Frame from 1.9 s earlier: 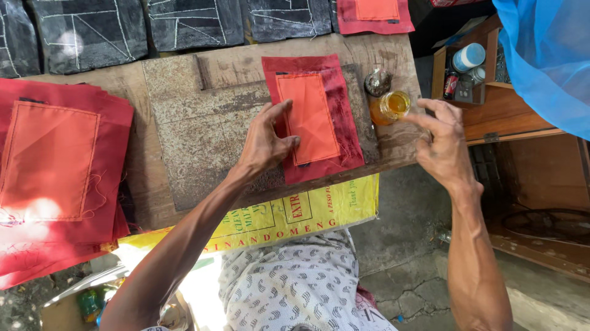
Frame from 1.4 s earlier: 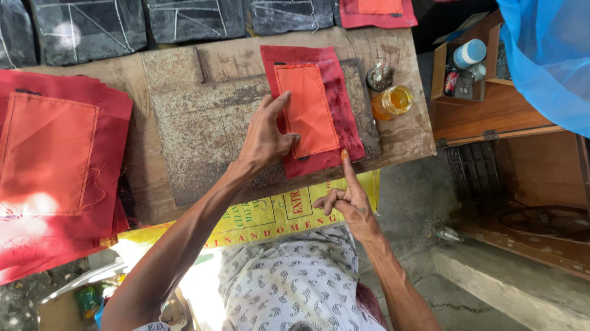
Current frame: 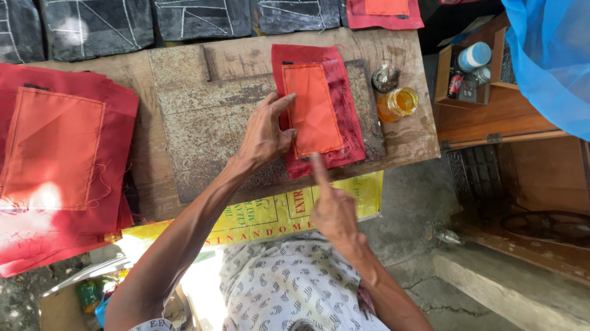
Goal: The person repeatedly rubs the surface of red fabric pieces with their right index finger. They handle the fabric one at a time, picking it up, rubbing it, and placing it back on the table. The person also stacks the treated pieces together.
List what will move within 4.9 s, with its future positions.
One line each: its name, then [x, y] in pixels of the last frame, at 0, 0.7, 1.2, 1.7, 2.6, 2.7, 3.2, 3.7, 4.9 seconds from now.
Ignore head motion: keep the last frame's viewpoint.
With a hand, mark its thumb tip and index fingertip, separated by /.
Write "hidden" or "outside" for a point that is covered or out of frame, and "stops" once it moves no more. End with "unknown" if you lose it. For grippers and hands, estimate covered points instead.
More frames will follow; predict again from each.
red fabric piece with orange patch: [315, 109] [317, 111] [316, 114] [315, 109] [312, 115] [307, 126] [303, 131] [296, 138] [299, 140]
left hand: [290, 134]/[291, 94] [291, 135]/[292, 96] [298, 96]/[273, 45] [302, 71]/[302, 46] [280, 121]/[278, 107] [280, 136]/[277, 127] [270, 150]/[266, 130] [263, 152]/[255, 125] [258, 145]/[251, 119]
right hand: [324, 203]/[322, 154] [346, 205]/[346, 160] [314, 212]/[299, 164] [348, 201]/[326, 170] [428, 125]/[413, 98] [428, 128]/[412, 103] [361, 192]/[369, 154] [333, 204]/[345, 157] [275, 227]/[256, 184]

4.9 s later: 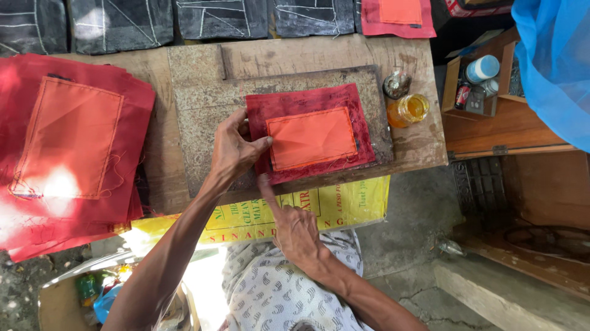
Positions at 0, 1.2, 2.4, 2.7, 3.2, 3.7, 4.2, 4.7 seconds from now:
red fabric piece with orange patch: [310, 135] [308, 132] [311, 133] [312, 132] [334, 147] outside outside outside
left hand: [268, 138]/[263, 112] [268, 136]/[264, 108] [290, 115]/[294, 100] [308, 118]/[309, 106] [336, 133]/[351, 133] outside outside outside
right hand: [281, 221]/[265, 176] [357, 201]/[357, 153] [277, 219]/[270, 165] [332, 217]/[308, 181] [398, 174]/[433, 138] outside outside outside

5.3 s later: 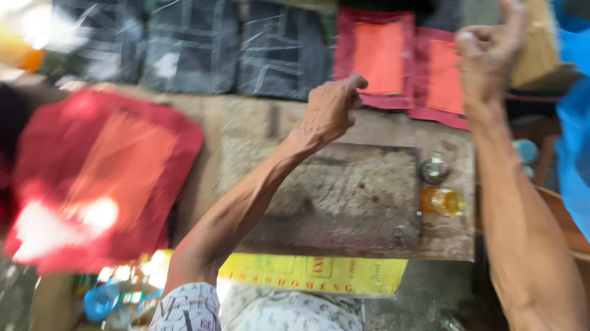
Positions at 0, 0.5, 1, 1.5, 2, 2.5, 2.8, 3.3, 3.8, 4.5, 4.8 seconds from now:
red fabric piece with orange patch: [112, 173] [112, 173] [99, 192] [198, 204] [237, 200] [266, 184] [299, 176] [288, 172] [287, 169] [274, 163] [301, 169]
red fabric piece with orange patch: hidden hidden hidden hidden hidden hidden [323, 235] hidden hidden [290, 227] [272, 215]
left hand: [352, 103]/[358, 87] [139, 223]/[102, 207] [139, 226]/[133, 227] [226, 253]/[222, 232] [299, 317]/[306, 291] [264, 217]/[251, 208] [272, 182]/[254, 163] [259, 193]/[251, 172] [254, 184]/[215, 153] [236, 171]/[218, 156] [233, 168]/[221, 150]
right hand: [470, 48]/[501, 4] [288, 209]/[295, 171] [259, 241]/[262, 198] [291, 201]/[295, 168] [267, 181]/[286, 135] [298, 217]/[340, 162] [349, 242]/[395, 197] [312, 195]/[343, 147] [313, 190]/[335, 152] [312, 185]/[339, 147] [346, 183]/[346, 147]

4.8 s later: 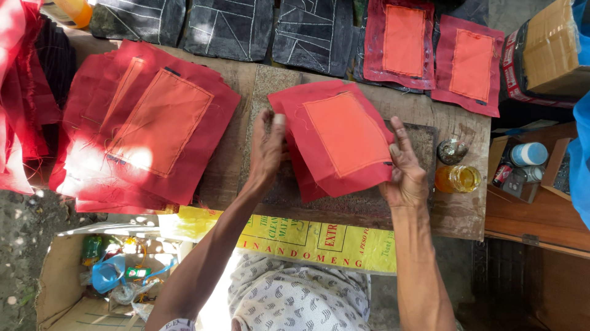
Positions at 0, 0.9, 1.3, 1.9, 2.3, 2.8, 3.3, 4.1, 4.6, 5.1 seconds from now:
red fabric piece with orange patch: [345, 134] [378, 169] [396, 162] [410, 142] [396, 163] stops
red fabric piece with orange patch: [309, 175] [216, 129] stops
left hand: [284, 121]/[270, 105] [327, 156]/[346, 165] [361, 170]/[367, 150] [390, 174]/[408, 135] [381, 185]/[389, 135] [374, 186]/[386, 134] [368, 188]/[384, 131] [369, 168]/[381, 123] stops
right hand: [394, 148]/[396, 117] [411, 202]/[433, 172] [475, 197]/[494, 177] [475, 206]/[472, 174] [474, 215]/[473, 189] [409, 252]/[428, 215] [383, 250]/[406, 210] [377, 240]/[404, 204] [346, 243]/[361, 197] [363, 246]/[385, 201]

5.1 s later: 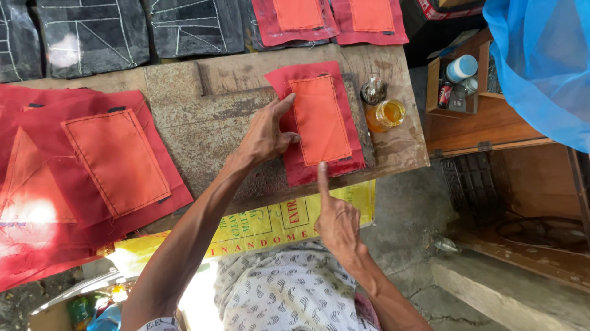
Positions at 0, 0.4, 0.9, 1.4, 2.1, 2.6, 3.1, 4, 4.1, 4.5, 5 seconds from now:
red fabric piece with orange patch: [319, 120] [318, 117] [319, 118] [321, 114] [327, 116] [325, 117] [322, 118] [339, 100] [332, 119] [309, 137] [304, 137]
left hand: [297, 139]/[290, 90] [297, 138]/[288, 91] [297, 129]/[290, 91] [295, 92]/[298, 71] [294, 71]/[313, 63] [298, 74]/[315, 73] [300, 82]/[327, 76] [298, 140]/[301, 76] [293, 157]/[290, 99] [283, 170]/[273, 124] [276, 173]/[264, 123]
right hand: [327, 213]/[325, 163] [357, 201]/[357, 152] [350, 200]/[345, 156] [365, 201]/[353, 157] [361, 204]/[365, 155] [313, 220]/[299, 172] [373, 189]/[363, 157] [417, 126]/[403, 106] [423, 134]/[408, 109] [433, 144]/[411, 124] [340, 209]/[350, 162]

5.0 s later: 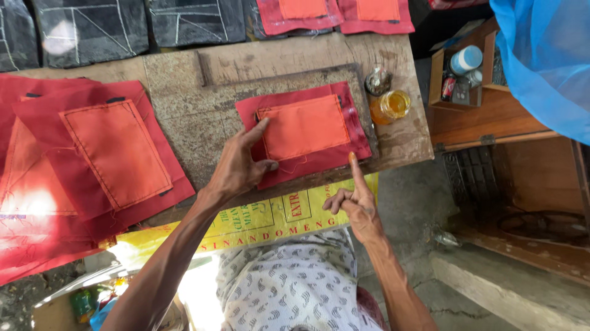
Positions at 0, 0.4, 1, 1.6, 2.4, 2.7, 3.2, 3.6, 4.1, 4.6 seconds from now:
left hand: [275, 167]/[263, 116] [273, 157]/[265, 118] [263, 138]/[258, 110] [263, 136]/[258, 108] [291, 126]/[299, 116] [283, 111]/[291, 111] [283, 116]/[306, 102] [280, 116]/[293, 110] [277, 114]/[295, 106] [276, 111]/[284, 112]
right hand: [339, 204]/[350, 157] [301, 214]/[296, 178] [297, 209]/[293, 165] [285, 215]/[276, 162] [416, 132]/[399, 115] [419, 128]/[404, 121] [349, 193]/[355, 145] [343, 186]/[346, 137] [328, 193]/[328, 138] [294, 213]/[266, 165]

